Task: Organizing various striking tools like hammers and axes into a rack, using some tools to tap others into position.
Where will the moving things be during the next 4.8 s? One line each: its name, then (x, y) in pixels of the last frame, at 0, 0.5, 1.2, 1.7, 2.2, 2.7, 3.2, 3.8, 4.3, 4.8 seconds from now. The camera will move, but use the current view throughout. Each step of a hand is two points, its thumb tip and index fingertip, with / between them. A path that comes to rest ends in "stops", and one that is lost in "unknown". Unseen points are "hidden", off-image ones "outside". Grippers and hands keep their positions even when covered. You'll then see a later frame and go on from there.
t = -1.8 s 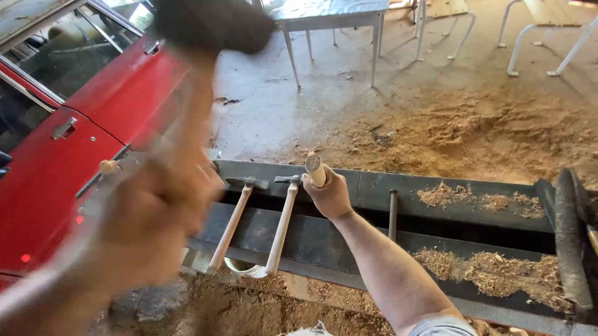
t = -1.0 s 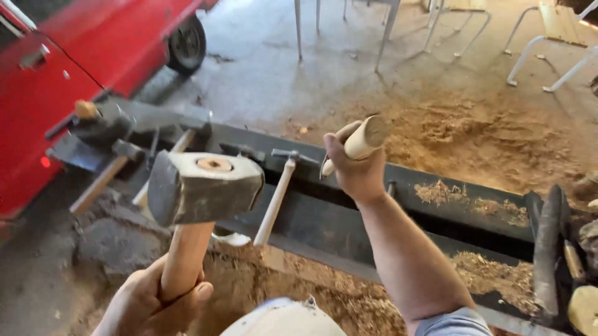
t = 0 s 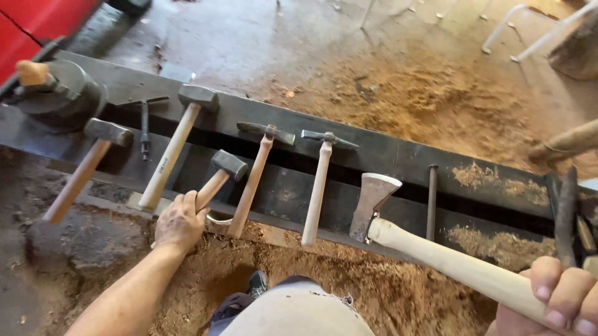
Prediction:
axe with pale wooden handle: (448, 264) (368, 272) (374, 298) (365, 303) (360, 294) (378, 305) (352, 304) (301, 300) (246, 287) (235, 306)
left hand: (207, 209)/(196, 203) (258, 240)/(290, 245) (323, 332)/(323, 286) outside/(320, 290) (302, 318)/(305, 282) (276, 265)/(293, 278) (260, 283)/(286, 300) (236, 313)/(263, 291) (191, 301)/(215, 282) (172, 323)/(166, 315)
right hand: (597, 316)/(585, 335) (527, 306)/(527, 317) (446, 312)/(409, 295) (422, 314)/(383, 292) (440, 308)/(403, 285) outside/(462, 310) (450, 324)/(427, 297) (378, 295)/(353, 279) (289, 311)/(293, 297) (258, 319)/(265, 296)

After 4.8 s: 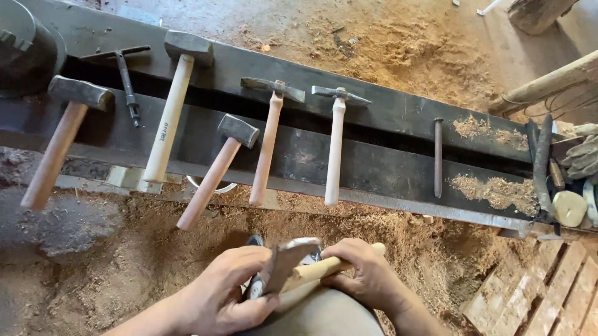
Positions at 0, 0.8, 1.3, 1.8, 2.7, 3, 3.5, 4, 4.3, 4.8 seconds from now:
axe with pale wooden handle: (313, 271) (311, 257) (344, 223) (376, 184) (468, 126) (480, 129) (419, 136) (410, 141) stops
left hand: (279, 296)/(265, 289) (271, 292)/(281, 269) (329, 249)/(323, 234) (363, 196)/(353, 196) (472, 144)/(460, 132) (481, 162)/(480, 140) (411, 165)/(423, 150) (408, 162)/(410, 147) (411, 162)/(411, 143) (411, 160)/(406, 138)
right hand: (323, 280)/(322, 257) (318, 260)/(326, 240) (356, 218)/(361, 197) (402, 185)/(408, 157) (409, 186)/(406, 179) (415, 184)/(414, 180) (408, 185)/(410, 185) (406, 186)/(405, 184) (413, 181)/(411, 175) (434, 161)/(434, 150)

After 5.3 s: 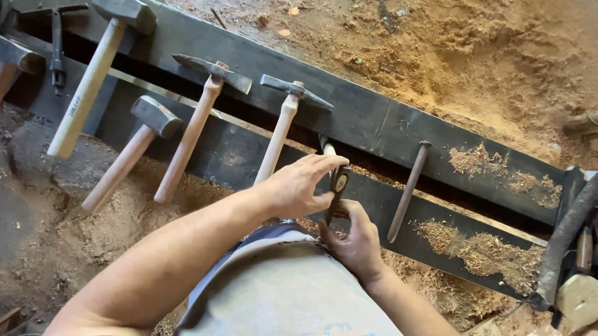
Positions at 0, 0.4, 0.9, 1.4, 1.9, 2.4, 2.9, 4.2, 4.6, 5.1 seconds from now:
axe with pale wooden handle: (335, 175) (335, 173) (333, 171) (333, 171) (326, 162) (318, 161) stops
pick hammer with pale handle: (279, 133) (279, 133) (279, 133) (279, 133) (279, 133) (278, 135) (276, 133) (400, 246) (492, 250) (384, 210)
left hand: (331, 194)/(345, 160) (331, 194)/(346, 156) (330, 193)/(343, 153) (310, 205)/(312, 193) (294, 209)/(297, 198) (263, 203)/(248, 177) (264, 193)/(262, 172) (298, 234)/(300, 204) (258, 216)/(258, 186) (207, 231)/(209, 205)
right hand: (316, 222)/(331, 205) (320, 215)/(336, 199) (316, 204)/(334, 181) (318, 194)/(355, 154) (303, 176)/(318, 146) (295, 177)/(326, 140) (365, 187)/(381, 159) (508, 298)/(485, 261) (522, 316)/(537, 303) (382, 224)/(383, 224)

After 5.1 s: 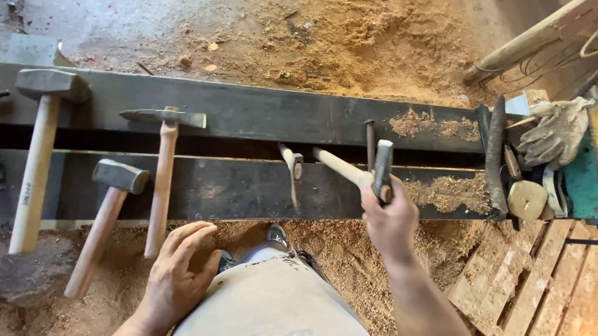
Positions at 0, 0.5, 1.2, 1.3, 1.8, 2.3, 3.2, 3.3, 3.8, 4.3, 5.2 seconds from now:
pick hammer with pale handle: (360, 177) (332, 158) stops
pick hammer with reddish handle: (163, 175) (163, 175) (163, 175) (163, 175) (163, 175) (163, 175) (164, 168) (164, 170) (183, 185) (185, 260) (122, 323)
left hand: (219, 253)/(214, 227) (189, 265)/(189, 244) (216, 252)/(219, 239) (215, 257)/(218, 243) (210, 261)/(213, 249) (207, 246)/(211, 236) (173, 237)/(145, 212) (170, 233)/(143, 212) (165, 260)/(161, 252) (119, 335)/(112, 327) outside
right hand: (363, 188)/(363, 188) (328, 158)/(332, 160) (325, 163)/(331, 160) (325, 165)/(333, 159) (326, 164)/(330, 164) (326, 163)/(331, 160) (325, 173)/(342, 159) (337, 176)/(353, 159) (344, 193)/(344, 170) (182, 259)/(185, 237) outside/(100, 333)

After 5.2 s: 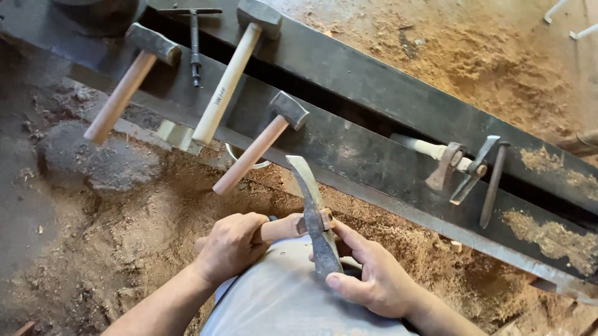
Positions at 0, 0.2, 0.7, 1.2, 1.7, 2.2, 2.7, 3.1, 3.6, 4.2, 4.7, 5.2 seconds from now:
pick hammer with reddish handle: (285, 228) (283, 225) (276, 230) (274, 230) (277, 232) (278, 233) (277, 231) (277, 234) (276, 238) (273, 237) stops
left hand: (260, 237)/(264, 232) (260, 238)/(263, 227) (267, 253)/(268, 246) (262, 252)/(251, 263) (280, 255)/(255, 251) (283, 251)/(259, 251) (280, 249)/(256, 249) (279, 253)/(254, 253) (278, 257)/(253, 257) (276, 258)/(252, 258) (278, 256)/(254, 257) (278, 254)/(263, 256)
right hand: (330, 279)/(319, 220) (321, 278)/(314, 219) (323, 231)/(332, 191) (311, 244)/(317, 231) (315, 263)/(318, 244) (318, 263)/(320, 243) (315, 259)/(315, 241) (315, 263)/(317, 246) (315, 268)/(316, 249) (312, 265)/(313, 248) (313, 261)/(315, 250) (312, 252)/(312, 229)

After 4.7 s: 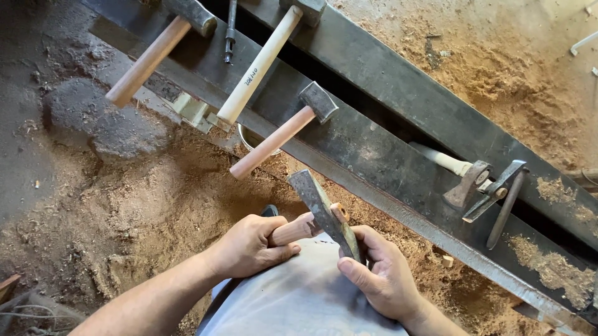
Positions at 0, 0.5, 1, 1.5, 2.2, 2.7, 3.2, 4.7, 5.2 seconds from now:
pick hammer with reddish handle: (296, 230) (303, 226) (328, 230) (376, 226) (481, 204) (466, 151) (410, 116) (409, 116) (420, 100)
left hand: (298, 250)/(274, 247) (296, 247)/(280, 247) (300, 248)/(279, 243) (333, 242)/(314, 236) (448, 205)/(452, 194) (321, 140)/(330, 120) (263, 126)/(268, 111) (273, 148)/(271, 122) (274, 154)/(268, 149)
right hand: (340, 261)/(339, 249) (341, 252)/(340, 228) (370, 252)/(370, 206) (427, 247)/(421, 208) (489, 238)/(481, 211) (465, 179)/(469, 178) (412, 117)/(412, 125) (402, 133)/(423, 136) (372, 140)/(382, 129)

